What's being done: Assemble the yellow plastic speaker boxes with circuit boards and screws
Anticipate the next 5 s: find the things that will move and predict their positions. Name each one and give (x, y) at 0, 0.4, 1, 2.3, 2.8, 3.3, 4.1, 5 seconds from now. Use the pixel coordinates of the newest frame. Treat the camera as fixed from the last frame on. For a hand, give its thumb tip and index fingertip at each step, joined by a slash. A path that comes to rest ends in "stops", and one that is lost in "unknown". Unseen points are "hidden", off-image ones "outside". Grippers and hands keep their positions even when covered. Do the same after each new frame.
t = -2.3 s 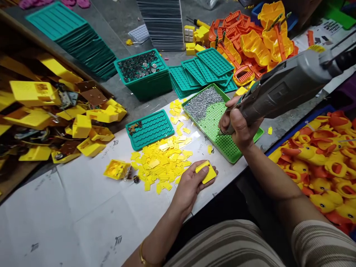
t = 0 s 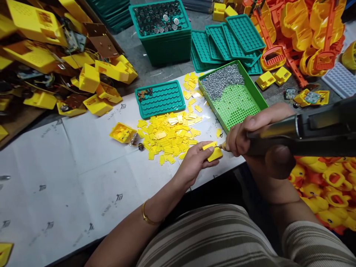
gray electric screwdriver: (303, 133) (304, 150) (301, 136) (309, 155) (282, 133) (265, 137) stops
yellow plastic speaker box: (212, 152) (213, 152) (213, 151) (214, 154) (109, 253) hidden hidden hidden
yellow plastic speaker box: (122, 133) (122, 133) (122, 133) (122, 133) (122, 133) (122, 133) (123, 193) (168, 200)
small circuit board: (134, 139) (134, 139) (134, 139) (134, 139) (134, 139) (134, 139) (138, 171) (165, 177)
small round black speaker: (141, 147) (141, 147) (141, 147) (141, 147) (141, 147) (141, 147) hidden (183, 173)
left hand: (219, 147)/(218, 144) (217, 149)/(217, 144) (218, 148)/(218, 144) (224, 150)/(222, 149) (120, 254)/(126, 243) (100, 155)/(100, 130) (134, 183)/(139, 191) (169, 193)/(179, 185)

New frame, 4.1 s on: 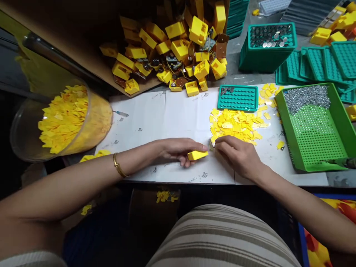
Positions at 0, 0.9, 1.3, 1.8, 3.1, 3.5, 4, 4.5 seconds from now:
yellow plastic speaker box: (197, 154) (219, 179) (223, 173) (228, 170) (229, 176) (225, 170) (227, 168) (229, 171)
small circuit board: (211, 144) (219, 160) (222, 154) (227, 153) (240, 160) (237, 162) hidden hidden
small round black speaker: hidden (234, 164) (234, 164) (232, 171) hidden hidden hidden (233, 174)
left hand: (210, 150)/(204, 159) (224, 173)/(227, 172) (223, 167)/(229, 164) (228, 164)/(234, 160) (240, 182)/(237, 171) (237, 169)/(235, 164) (226, 173)/(232, 158) (231, 176)/(235, 163)
right hand: (220, 149)/(216, 149) (238, 167)/(233, 162) (237, 167)/(235, 164) (234, 174)/(233, 169) (241, 165)/(240, 163) (240, 166)/(241, 165) (237, 183)/(228, 180) (240, 191)/(231, 187)

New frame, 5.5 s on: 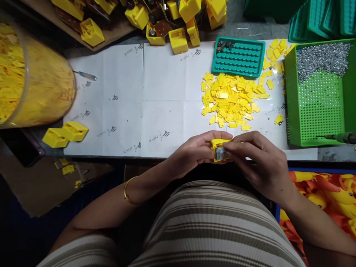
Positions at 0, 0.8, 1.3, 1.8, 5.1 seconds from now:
gray electric screwdriver: (348, 138) (348, 138) (348, 138) hidden outside
yellow plastic speaker box: (221, 150) (219, 140) (227, 123) (259, 142) (254, 112)
small circuit board: (220, 153) (219, 141) (227, 123) (259, 142) hidden
left hand: (223, 154)/(232, 139) (222, 140)/(226, 129) (229, 122)/(232, 114) (265, 143)/(260, 134) (243, 125)/(252, 121)
right hand: (232, 156)/(225, 149) (232, 138)/(224, 133) (280, 140)/(275, 125) unknown

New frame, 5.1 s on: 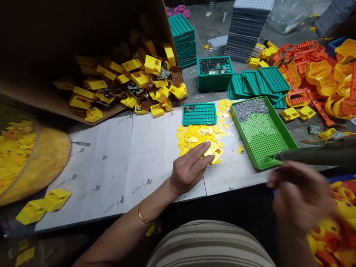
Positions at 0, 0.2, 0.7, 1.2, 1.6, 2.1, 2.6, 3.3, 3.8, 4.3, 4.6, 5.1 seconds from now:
yellow plastic speaker box: (213, 152) (213, 156) (185, 150) (183, 150) (177, 142) (173, 142) (175, 142) (173, 139) (172, 140) (173, 140) (170, 143) (173, 142)
left hand: (208, 164)/(213, 159) (207, 166)/(209, 159) (188, 147)/(194, 143) (183, 144)/(189, 143) (175, 139)/(181, 136) (173, 138)/(180, 136) (173, 138)/(179, 134) (170, 137)/(175, 133) (169, 136)/(176, 133) (170, 137)/(177, 134) stops

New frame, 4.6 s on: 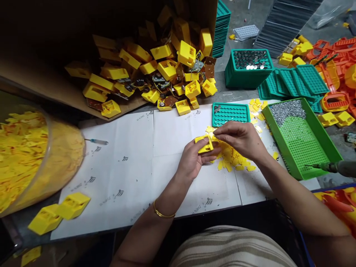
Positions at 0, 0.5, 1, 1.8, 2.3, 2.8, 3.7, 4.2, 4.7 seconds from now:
gray electric screwdriver: (343, 168) (343, 168) (343, 168) (343, 168) (343, 168) (343, 168) (343, 168) (343, 168) outside
yellow plastic speaker box: (204, 144) (209, 144) (208, 145) (207, 141) (208, 141) (211, 142) (226, 150) (236, 158) (250, 163)
flat yellow battery cover: hidden hidden hidden hidden hidden hidden (232, 147) (236, 154) (250, 160)
left hand: (210, 139)/(212, 137) (208, 140)/(212, 137) (213, 142)/(214, 137) (203, 136)/(212, 133) (204, 136)/(214, 132) (214, 143)/(209, 135) (219, 143)/(224, 139) (236, 150)/(237, 148) (257, 158)/(252, 154)
right hand: (217, 136)/(214, 136) (215, 141)/(211, 143) (218, 144)/(214, 144) (218, 142)/(216, 139) (213, 147)/(212, 143) (222, 146)/(217, 139) (236, 150)/(234, 147) (241, 156)/(238, 157) unknown

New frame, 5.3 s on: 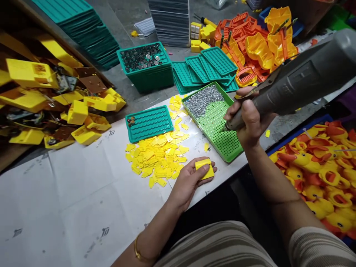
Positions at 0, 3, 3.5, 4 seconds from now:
gray electric screwdriver: (295, 83) hidden (245, 139) hidden
yellow plastic speaker box: (85, 136) (85, 136) (85, 137) (98, 212)

